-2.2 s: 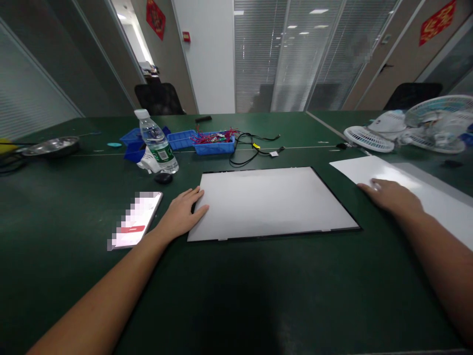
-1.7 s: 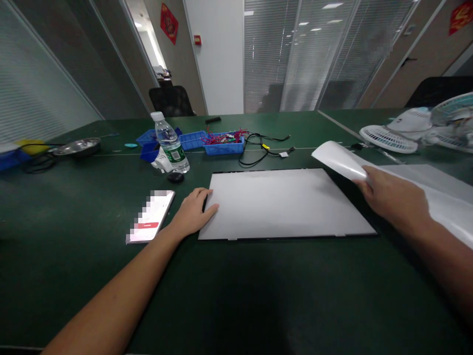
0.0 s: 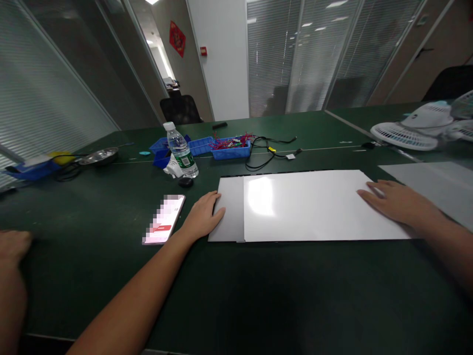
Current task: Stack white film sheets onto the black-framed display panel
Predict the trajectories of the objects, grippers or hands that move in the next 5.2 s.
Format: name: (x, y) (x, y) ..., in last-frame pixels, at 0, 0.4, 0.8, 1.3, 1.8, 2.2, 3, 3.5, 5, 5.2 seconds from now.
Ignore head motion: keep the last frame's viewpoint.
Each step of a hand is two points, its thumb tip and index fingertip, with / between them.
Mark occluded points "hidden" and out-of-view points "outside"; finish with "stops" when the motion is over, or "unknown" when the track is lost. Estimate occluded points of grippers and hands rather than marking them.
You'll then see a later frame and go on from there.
glossy white film sheet: (319, 206) (317, 206) (311, 206) (301, 206) (291, 206) (291, 206) (288, 205) (288, 205) (288, 205) hidden
translucent matte film sheet: (440, 185) (440, 185) (440, 185) (440, 185) (440, 185) (440, 185) (447, 181) (435, 186) (313, 205) (302, 205)
right hand: (360, 191)/(369, 184) (355, 194)/(366, 185) (350, 195)/(361, 187) (343, 196)/(351, 187) (345, 193)/(346, 183) (346, 194)/(344, 185) (406, 189)/(441, 189) (382, 185)/(385, 178) (352, 192)/(365, 192) (347, 194)/(357, 191)

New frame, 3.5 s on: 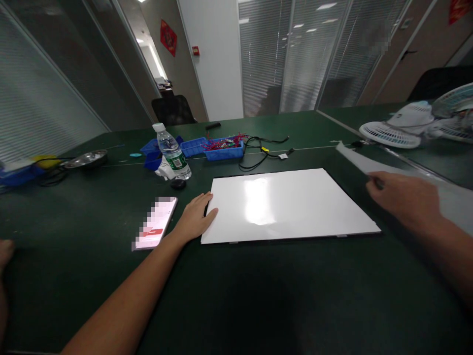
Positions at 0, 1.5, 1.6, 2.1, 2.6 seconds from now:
translucent matte film sheet: (418, 182) (305, 204) (295, 204) (284, 203) (279, 204)
right hand: (369, 182)/(373, 176) (342, 190)/(354, 190) (337, 192)/(347, 189) (326, 196)/(334, 191) (329, 194)/(331, 187)

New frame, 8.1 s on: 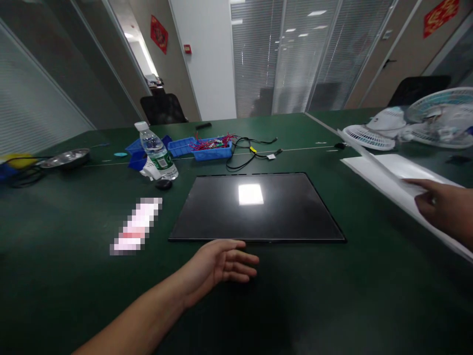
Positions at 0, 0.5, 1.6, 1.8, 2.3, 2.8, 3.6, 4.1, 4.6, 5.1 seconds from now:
glossy white film sheet: (406, 187) (406, 187) (406, 187) (406, 187) (406, 187) (406, 187) (405, 186) (294, 197) (289, 202) (278, 205)
translucent matte film sheet: (399, 183) (295, 184) (263, 205) (262, 206) stops
left hand: (242, 242)/(250, 248) (192, 196)/(192, 187) (204, 211)/(202, 200) (205, 212)/(202, 200) (202, 210)/(200, 199) (199, 210)/(200, 198) (201, 210)/(202, 199) stops
right hand: (413, 197)/(410, 184) (297, 206)/(283, 199) (318, 194)/(312, 187) (327, 190)/(325, 187) (319, 195)/(321, 194) (341, 181)/(343, 179) (375, 185)/(392, 181) (310, 218)/(297, 199) (330, 189)/(332, 179) (326, 194)/(334, 190)

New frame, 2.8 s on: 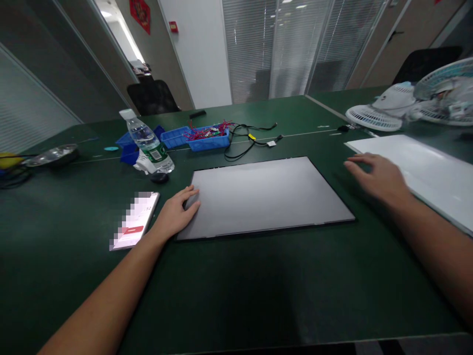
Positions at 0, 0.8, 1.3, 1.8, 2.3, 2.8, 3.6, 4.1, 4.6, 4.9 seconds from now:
glossy white film sheet: (424, 174) (417, 167) (303, 184) (293, 190) (280, 194) (264, 196) (259, 197) stops
translucent matte film sheet: hidden hidden (425, 172) (425, 172) (425, 172) (425, 172) (425, 172) (419, 169) (417, 171) (372, 162)
right hand: (346, 165)/(348, 163) (381, 168)/(398, 163) (315, 206)/(301, 186) (335, 174)/(336, 164) (330, 180)/(338, 176) (318, 184)/(321, 180) (319, 185)/(316, 182) (377, 166)/(393, 159) (373, 169)/(378, 163) (352, 170)/(349, 158)

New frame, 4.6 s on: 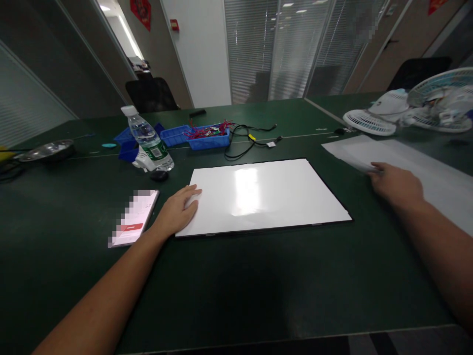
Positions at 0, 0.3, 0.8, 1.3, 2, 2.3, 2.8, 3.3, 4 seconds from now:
translucent matte film sheet: (410, 174) (369, 164) (301, 190) (297, 192) (271, 195) (268, 194) (260, 195) stops
right hand: (369, 172)/(373, 166) (350, 171)/(346, 160) (308, 216)/(292, 207) (337, 178)/(343, 171) (320, 180)/(325, 169) (324, 180)/(324, 167) (320, 186)/(316, 173) (350, 169)/(352, 157) (374, 165)/(375, 170)

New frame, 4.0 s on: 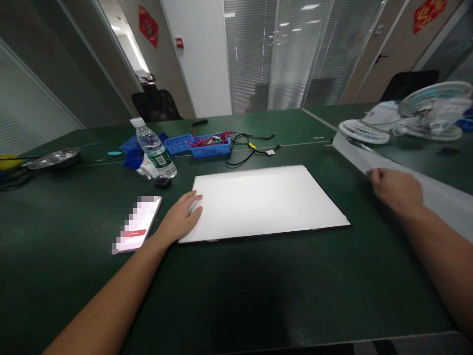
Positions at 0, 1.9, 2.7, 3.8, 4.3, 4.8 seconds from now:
translucent matte film sheet: (418, 187) (280, 203) (264, 201) stops
left hand: (201, 207)/(201, 197) (212, 214)/(204, 197) (199, 211)/(203, 196) (198, 214)/(204, 196) (203, 209)/(204, 198) (203, 210)/(204, 199)
right hand: (369, 172)/(371, 177) (328, 184)/(336, 181) (324, 187)/(322, 183) (319, 193)/(315, 183) (318, 194)/(312, 185) (318, 195)/(310, 187)

